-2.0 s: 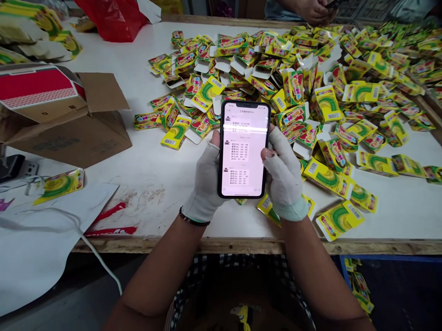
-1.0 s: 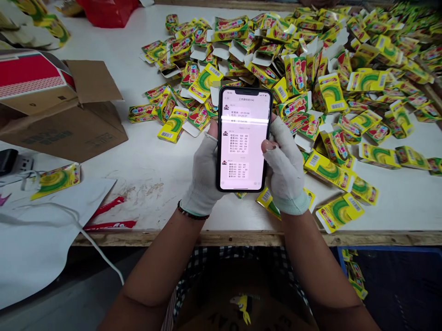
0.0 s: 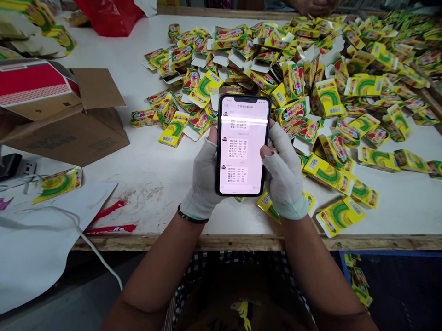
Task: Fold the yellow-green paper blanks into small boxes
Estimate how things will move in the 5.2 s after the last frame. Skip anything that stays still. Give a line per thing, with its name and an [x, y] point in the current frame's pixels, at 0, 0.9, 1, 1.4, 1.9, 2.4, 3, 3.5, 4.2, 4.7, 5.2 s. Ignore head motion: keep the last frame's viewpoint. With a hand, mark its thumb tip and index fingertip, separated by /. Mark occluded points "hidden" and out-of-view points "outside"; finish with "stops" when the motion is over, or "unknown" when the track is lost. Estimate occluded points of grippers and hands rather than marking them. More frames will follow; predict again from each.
black smartphone: [242, 145] [243, 145] [243, 145] [244, 145] [244, 147] [235, 149] [243, 156] [232, 148] [231, 147] [227, 145] [226, 144]
left hand: [213, 127]/[247, 118] [215, 127]/[250, 119] [216, 127]/[248, 118] [216, 126]/[250, 119] [214, 127]/[248, 119] [214, 130]/[248, 126] [224, 135]/[253, 134] [203, 127]/[239, 121] [197, 126]/[233, 119] [199, 123]/[242, 120] [198, 123]/[233, 116]
right hand: [267, 151]/[265, 117] [267, 151]/[266, 117] [267, 151]/[267, 116] [267, 152]/[266, 117] [267, 152]/[266, 115] [248, 157]/[259, 117] [250, 160]/[264, 120] [243, 175]/[242, 148] [243, 176]/[243, 146] [248, 177]/[242, 153] [225, 206]/[220, 178]

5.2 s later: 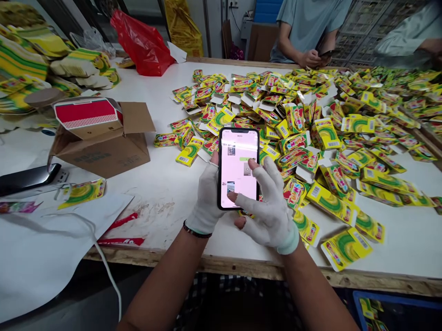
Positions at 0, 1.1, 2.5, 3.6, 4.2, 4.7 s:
black smartphone: [238, 169] [239, 159] hidden hidden [129, 262] [129, 262]
yellow-green paper box: [245, 214] [245, 214] [245, 214] [245, 214] [256, 219] [260, 245]
left hand: [217, 152]/[246, 147] [215, 154]/[242, 147] [196, 157]/[249, 158] unknown
right hand: [236, 224]/[233, 199] [269, 205]/[260, 172] [278, 195]/[269, 167] [322, 214]/[314, 203] [284, 224]/[278, 218] [266, 229]/[271, 210]

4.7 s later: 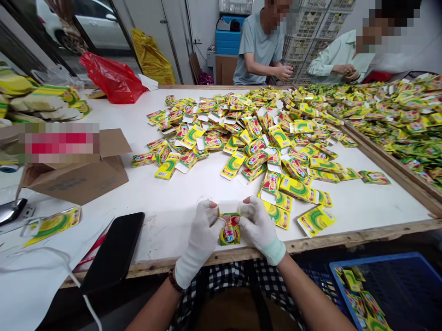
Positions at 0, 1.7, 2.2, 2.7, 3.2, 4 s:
yellow-green paper box: [229, 228] [360, 251] hidden hidden hidden hidden
yellow-green paper box: [233, 165] [234, 164] [229, 204] [233, 223] [236, 234] [240, 239]
left hand: [227, 217]/[217, 209] [237, 177]/[229, 163] [234, 204]/[230, 193] [231, 221]/[226, 210] [227, 220]/[228, 214] [230, 241]/[237, 237]
right hand: [238, 219]/[241, 203] [332, 238]/[327, 222] [244, 212]/[239, 199] [246, 222]/[242, 209] [243, 218]/[237, 215] [249, 236]/[241, 234]

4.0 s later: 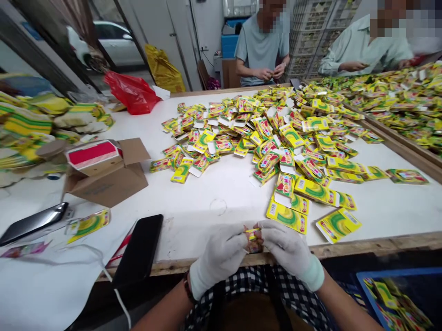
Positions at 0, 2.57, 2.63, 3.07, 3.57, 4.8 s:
yellow-green paper box: [182, 171] hidden hidden [248, 231] [253, 235] hidden

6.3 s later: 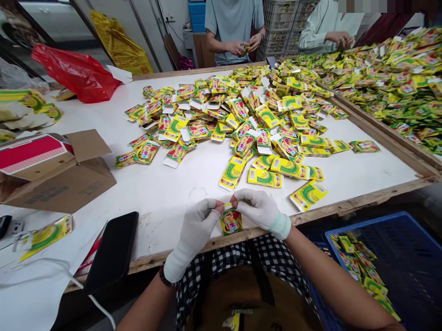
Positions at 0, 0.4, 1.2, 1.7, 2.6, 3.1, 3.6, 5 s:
yellow-green paper box: [233, 172] [233, 172] [233, 172] [241, 183] [238, 203] [233, 214] [233, 218] [432, 276]
left hand: [221, 208]/[223, 207] [220, 221]/[221, 211] [219, 211]/[221, 205] [238, 184]/[236, 170] unknown
right hand: [236, 205]/[231, 205] [243, 215]/[235, 200] [238, 213]/[235, 209] [316, 198]/[296, 188] [246, 200]/[242, 190] [236, 194]/[236, 192] [235, 210]/[222, 207] [341, 187]/[305, 193]

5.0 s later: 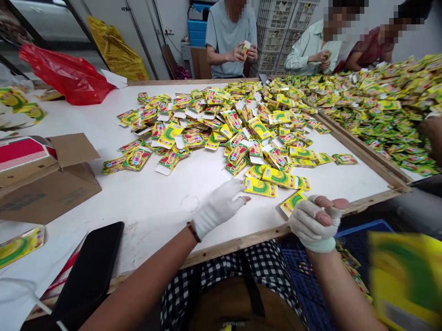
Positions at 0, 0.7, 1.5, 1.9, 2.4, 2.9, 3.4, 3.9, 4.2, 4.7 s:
yellow-green paper box: [260, 188] [261, 188] [224, 221] [219, 231] [222, 230] [223, 230] [223, 228] hidden hidden hidden
yellow-green paper box: hidden hidden [250, 173] [250, 173] [250, 173] [250, 173] [250, 173] [247, 170] [249, 187] [227, 225]
left hand: [248, 200]/[248, 189] [258, 195]/[256, 188] [218, 218]/[216, 203] [210, 217]/[208, 213] [213, 218]/[216, 214] [207, 236]/[218, 226] [214, 219]/[217, 210] [273, 179]/[279, 175] [245, 185]/[247, 176] [221, 219]/[222, 211]
right hand: [325, 198]/[294, 203] [270, 188]/[269, 184] [234, 217]/[229, 207] [224, 218]/[220, 210] [225, 215]/[220, 215] [234, 229]/[225, 227] [231, 216]/[228, 211] [310, 203]/[290, 204] [268, 201]/[271, 197] [234, 217]/[231, 209]

